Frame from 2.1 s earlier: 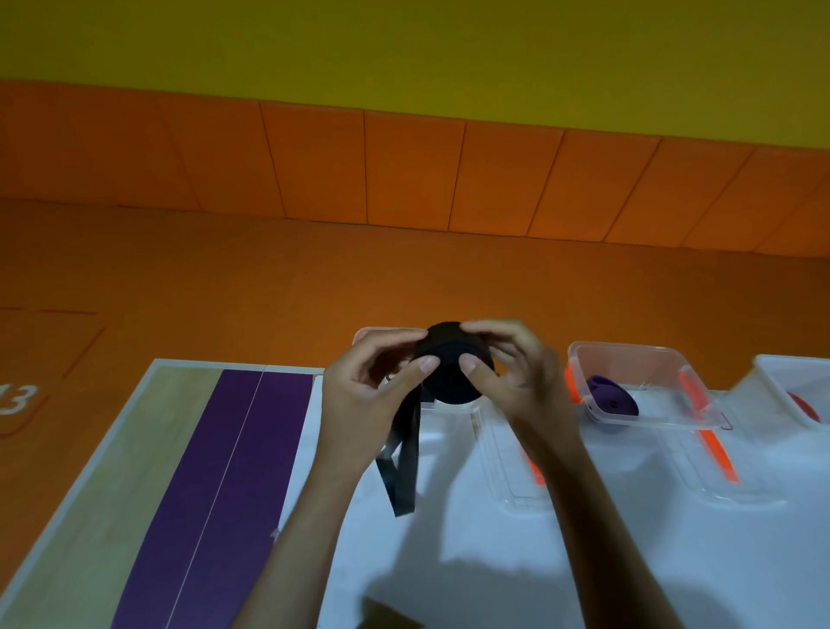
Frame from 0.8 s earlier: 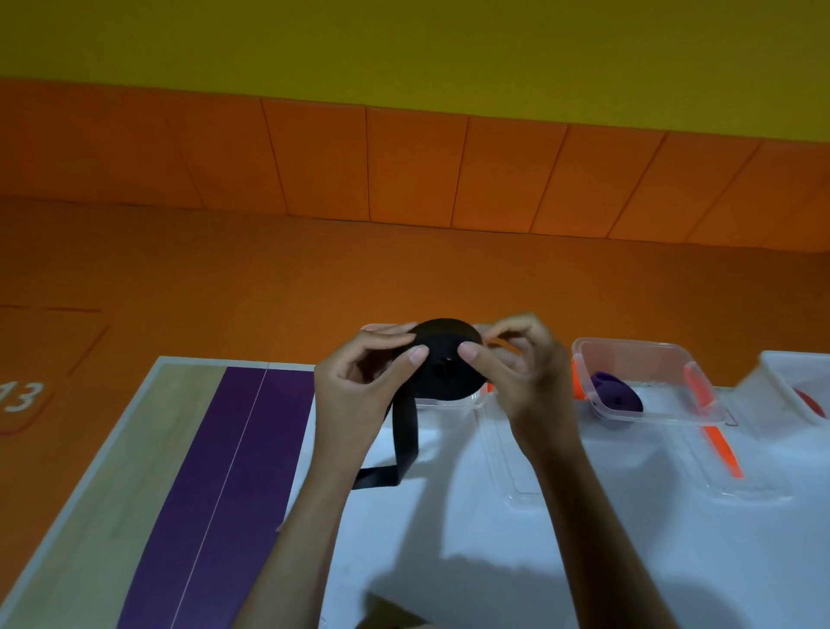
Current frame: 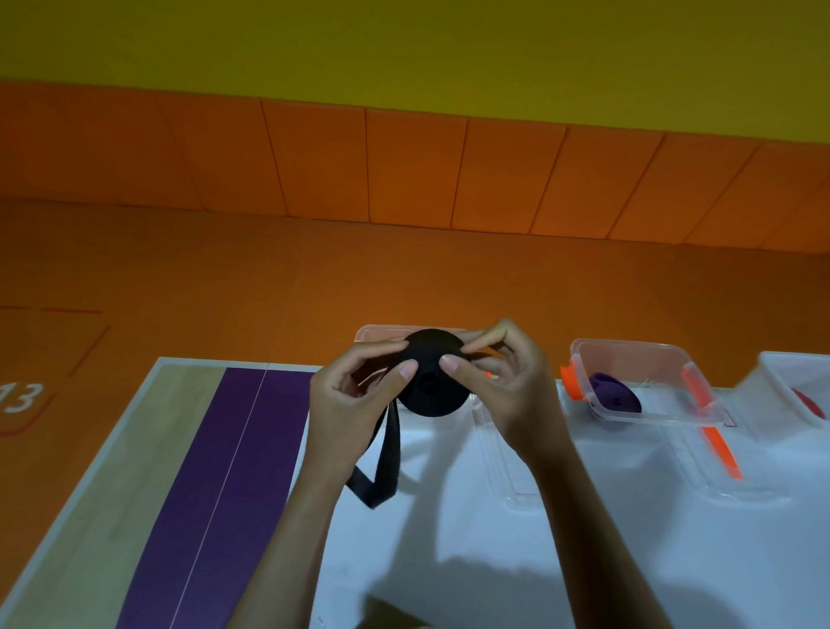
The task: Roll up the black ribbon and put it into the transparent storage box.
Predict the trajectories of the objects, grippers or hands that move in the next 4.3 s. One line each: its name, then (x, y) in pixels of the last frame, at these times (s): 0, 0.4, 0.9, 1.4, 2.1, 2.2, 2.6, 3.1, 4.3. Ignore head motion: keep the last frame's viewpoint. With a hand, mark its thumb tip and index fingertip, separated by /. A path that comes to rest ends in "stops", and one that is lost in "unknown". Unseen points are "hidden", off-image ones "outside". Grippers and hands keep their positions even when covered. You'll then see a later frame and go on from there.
black ribbon roll: (433, 372) (454, 387) (495, 346) (500, 347) (473, 369) (471, 373) (475, 385) (467, 383) (442, 373)
left hand: (409, 365)/(405, 342) (436, 371)/(425, 331) (366, 480)/(401, 449) (373, 443)/(369, 441) (359, 408)/(384, 368) (398, 365)/(408, 327) (445, 385)/(446, 345) (445, 385)/(433, 351) (416, 369)/(409, 343)
right hand: (449, 355)/(465, 348) (456, 353)/(464, 335) (507, 306)/(512, 295) (513, 312)/(517, 303) (467, 343)/(474, 328) (462, 350)/(467, 334) (467, 357)/(479, 316) (474, 361)/(498, 351) (456, 364)/(460, 336)

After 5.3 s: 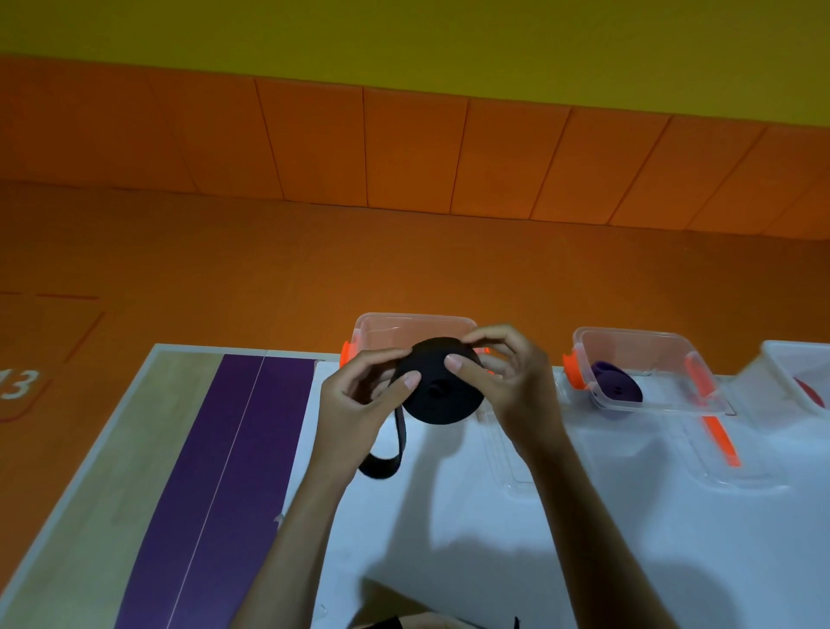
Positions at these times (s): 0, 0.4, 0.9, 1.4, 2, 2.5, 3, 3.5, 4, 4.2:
black ribbon roll: (441, 381) (450, 374) (457, 384) (462, 407) (469, 404) (449, 375) (422, 363) (412, 380) stops
left hand: (414, 374)/(408, 348) (417, 373)/(408, 350) (430, 378)/(420, 350) (442, 374)/(431, 358) (449, 377)/(431, 359) (423, 356)/(411, 343) (410, 341)/(401, 334) (402, 356)/(396, 358) (396, 359)/(384, 355) (410, 351)/(408, 350)
right hand: (452, 355)/(462, 336) (451, 357)/(472, 342) (470, 351)/(470, 342) (468, 359)/(483, 366) (482, 373)/(488, 365) (463, 349)/(468, 344) (435, 351)/(442, 355) (426, 369)/(436, 373) (425, 356)/(433, 356) (462, 337)/(457, 334)

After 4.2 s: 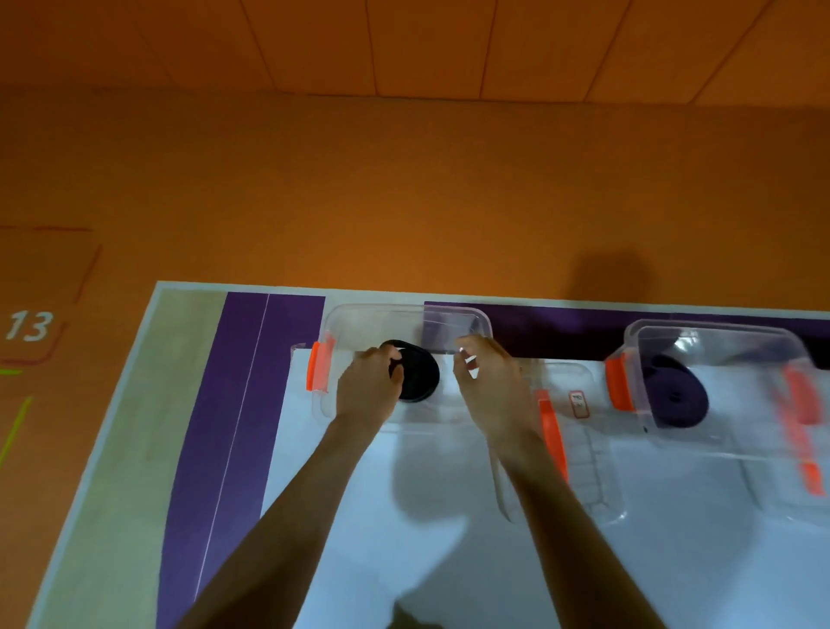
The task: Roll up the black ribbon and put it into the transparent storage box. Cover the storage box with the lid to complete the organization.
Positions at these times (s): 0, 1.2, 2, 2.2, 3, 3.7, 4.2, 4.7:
clear lid with orange handle: (558, 438) (550, 516) (413, 353) (407, 359) stops
left hand: (396, 361)/(395, 355) (382, 469)/(385, 418) (305, 386)/(299, 359) (321, 370)/(313, 347) (329, 362)/(312, 350) (328, 372)/(316, 349) (480, 465)/(483, 421) (654, 485)/(660, 434)
right hand: (463, 355)/(456, 348) (541, 541)/(566, 518) (414, 376)/(399, 338) (405, 371)/(387, 343) (480, 362)/(487, 370) (486, 373)/(495, 352) (635, 504)/(635, 484) (775, 504)/(769, 486)

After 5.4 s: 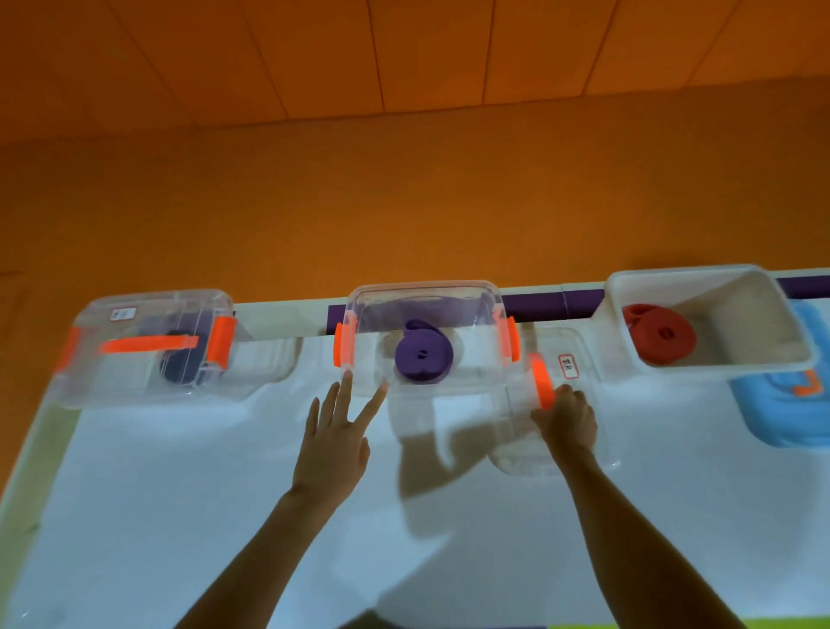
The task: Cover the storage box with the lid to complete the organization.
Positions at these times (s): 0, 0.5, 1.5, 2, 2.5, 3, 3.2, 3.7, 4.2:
clear lid with orange handle: (551, 397) (548, 492) (429, 333) stops
blue lid with orange handle: (791, 393) (791, 393) (791, 393) (791, 393) (791, 393) (791, 393) (791, 393) (791, 393) (818, 369)
left hand: (365, 435)/(377, 380) (367, 432)/(377, 380) (351, 342)/(341, 315) (356, 338)/(326, 329) (355, 337)/(344, 321) (358, 350)/(342, 321) (396, 385)/(384, 355) (557, 416)/(557, 374) (661, 399)/(669, 345)
right hand: (540, 418)/(559, 406) (549, 527)/(577, 509) (436, 349)/(429, 323) (480, 328)/(498, 328) (502, 322)/(512, 313) (500, 338)/(511, 317) (526, 387)/(534, 369) (689, 451)/(692, 434) (809, 401)/(825, 375)

